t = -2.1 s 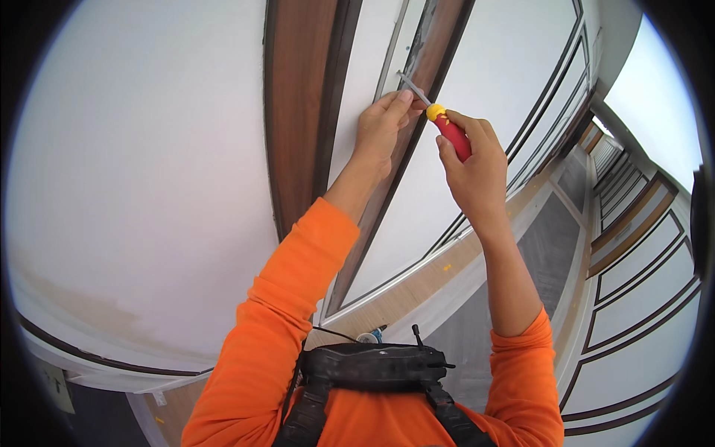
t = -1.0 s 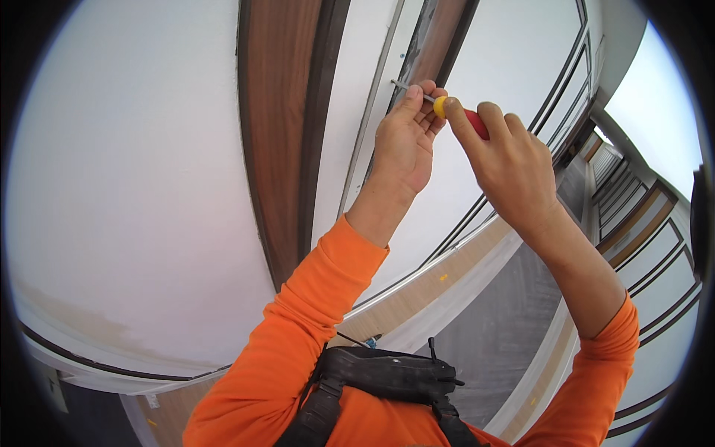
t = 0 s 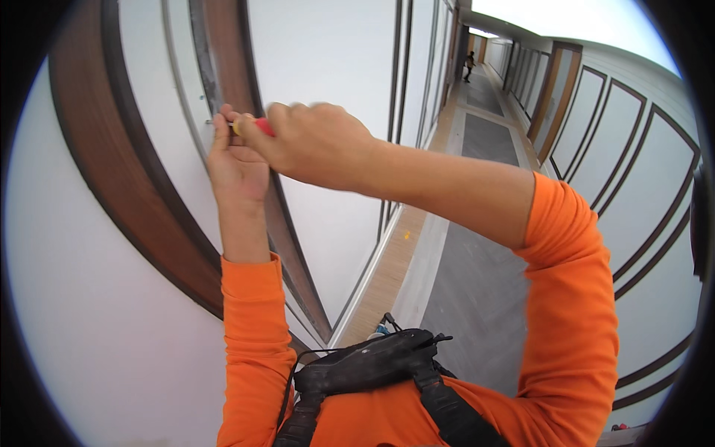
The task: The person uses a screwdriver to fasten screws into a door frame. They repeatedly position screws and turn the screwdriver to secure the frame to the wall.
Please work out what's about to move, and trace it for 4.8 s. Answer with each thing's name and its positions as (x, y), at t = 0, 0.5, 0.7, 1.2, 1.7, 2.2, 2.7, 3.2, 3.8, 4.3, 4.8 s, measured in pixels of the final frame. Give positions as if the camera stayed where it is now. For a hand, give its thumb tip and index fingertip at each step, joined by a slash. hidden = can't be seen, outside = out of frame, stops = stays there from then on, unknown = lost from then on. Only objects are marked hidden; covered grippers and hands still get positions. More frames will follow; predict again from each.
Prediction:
red and yellow screwdriver: (241, 127) (274, 113) (277, 109) (276, 116) (267, 113) (269, 114) (305, 143) (270, 123) (267, 111) stops
left hand: (215, 122)/(227, 112) (238, 110)/(256, 98) (240, 106)/(255, 94) (233, 111)/(250, 97) (237, 110)/(248, 98) (232, 102)/(249, 97) (220, 132)/(235, 125) (225, 126)/(240, 118) (231, 109)/(246, 96) (228, 103)/(244, 95) (237, 106)/(250, 96)
right hand: (276, 144)/(257, 121) (303, 135)/(283, 106) (291, 122)/(289, 94) (286, 122)/(294, 117) (280, 125)/(265, 89) (278, 116)/(275, 90) (318, 160)/(315, 137) (299, 133)/(283, 109) (285, 116)/(283, 91) (274, 122)/(280, 98) (282, 127)/(284, 103)

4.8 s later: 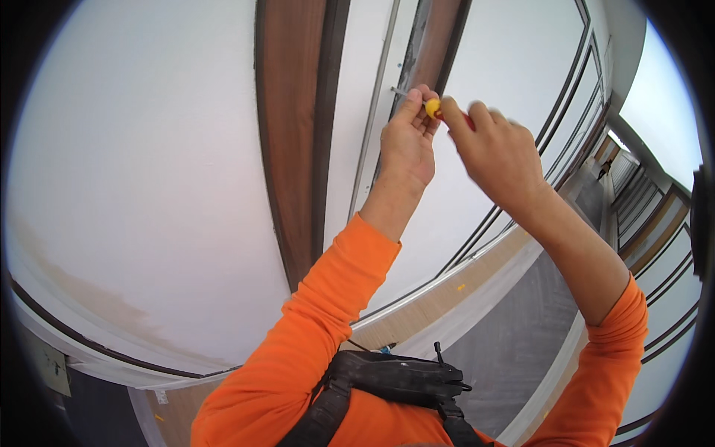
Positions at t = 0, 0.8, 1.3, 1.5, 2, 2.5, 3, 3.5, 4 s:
red and yellow screwdriver: (437, 110) (426, 114) (463, 212) (450, 215) (410, 193) (437, 263) (445, 285) (412, 303) (425, 252)
left hand: (410, 94)/(423, 91) (400, 92)/(408, 92) (382, 131)/(389, 90) (389, 183)/(388, 173) (386, 142)/(405, 147) (404, 179)/(405, 174) (403, 270)/(417, 256) (395, 293)/(406, 270) (396, 177)/(413, 192)
right hand: (446, 137)/(457, 117) (439, 137)/(450, 122) (464, 229)/(469, 212) (451, 229)/(457, 210) (428, 210)/(393, 209) (433, 287)/(438, 254) (442, 304)/(444, 261) (417, 314)/(400, 285) (424, 266)/(430, 240)

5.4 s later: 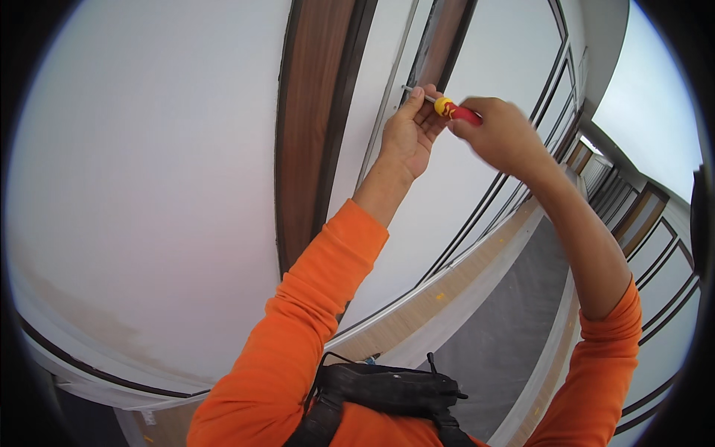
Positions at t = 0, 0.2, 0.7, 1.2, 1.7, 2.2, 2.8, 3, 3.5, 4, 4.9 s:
right hand: (455, 121)/(460, 133) (462, 115)/(466, 139) (472, 110)/(470, 137) (502, 89)/(477, 135) (479, 109)/(469, 125) (471, 124)/(474, 130) (466, 124)/(487, 111) (477, 115)/(470, 144) (473, 115)/(473, 136) (467, 121)/(487, 113) (469, 125)/(482, 136)

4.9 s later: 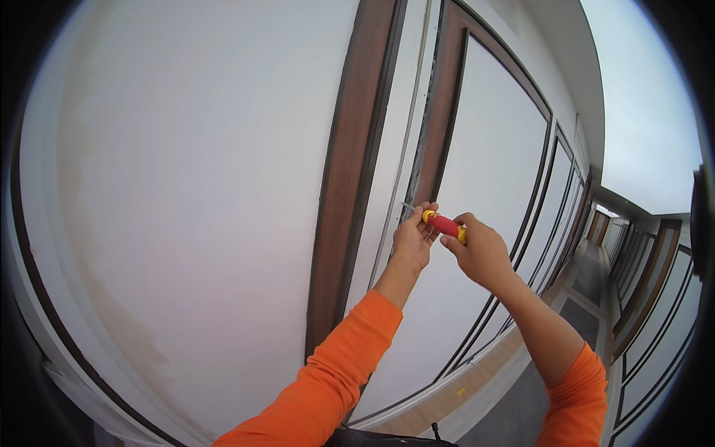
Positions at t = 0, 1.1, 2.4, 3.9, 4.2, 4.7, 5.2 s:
right hand: (446, 226)/(460, 232) (451, 224)/(461, 223) (454, 237)/(461, 228) (442, 224)/(460, 212) (450, 232)/(460, 232) (447, 222)/(456, 237) (452, 221)/(461, 224)

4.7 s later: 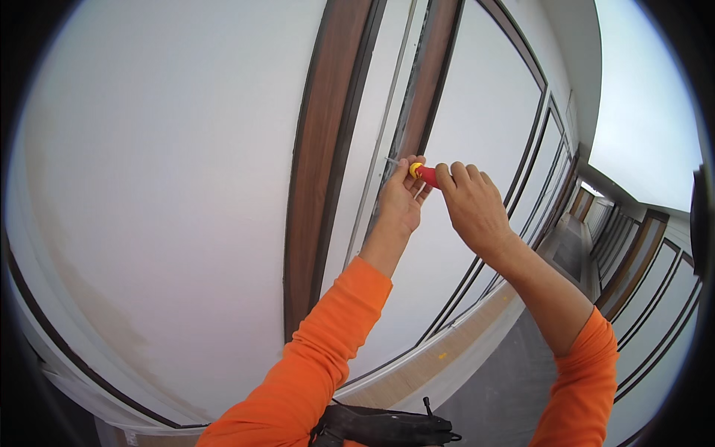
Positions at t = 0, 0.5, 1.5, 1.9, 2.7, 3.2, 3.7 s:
red and yellow screwdriver: (421, 172) (426, 173) (421, 172) (422, 173) (439, 169) hidden hidden
left hand: (401, 162)/(413, 158) (401, 162)/(414, 155) (396, 158)/(407, 153) (394, 158)/(407, 157) (377, 154)/(383, 146) (379, 134)/(376, 118) (384, 149)/(394, 129)
right hand: (436, 181)/(444, 198) (442, 180)/(451, 184) (431, 185)/(445, 168) (439, 167)/(431, 185) (429, 179)/(443, 159) (445, 216)/(455, 183) (465, 217)/(471, 185)

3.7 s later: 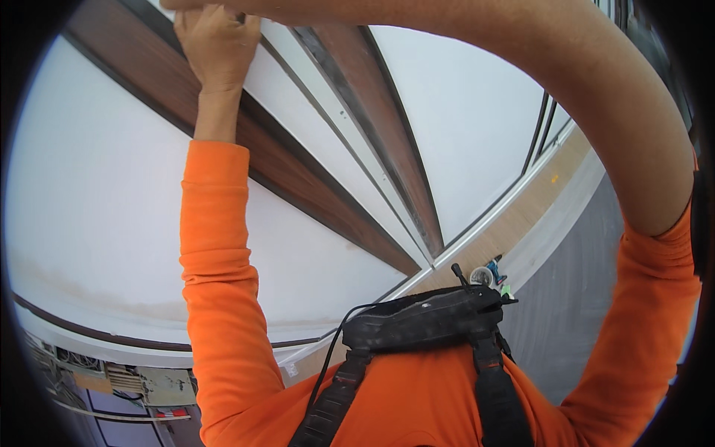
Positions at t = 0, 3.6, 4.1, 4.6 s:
red and yellow screwdriver: hidden (511, 266) (533, 301) (471, 34)
right hand: (307, 20)/outside (513, 270)/(514, 261) (540, 295)/(535, 299) (504, 56)/(499, 28)

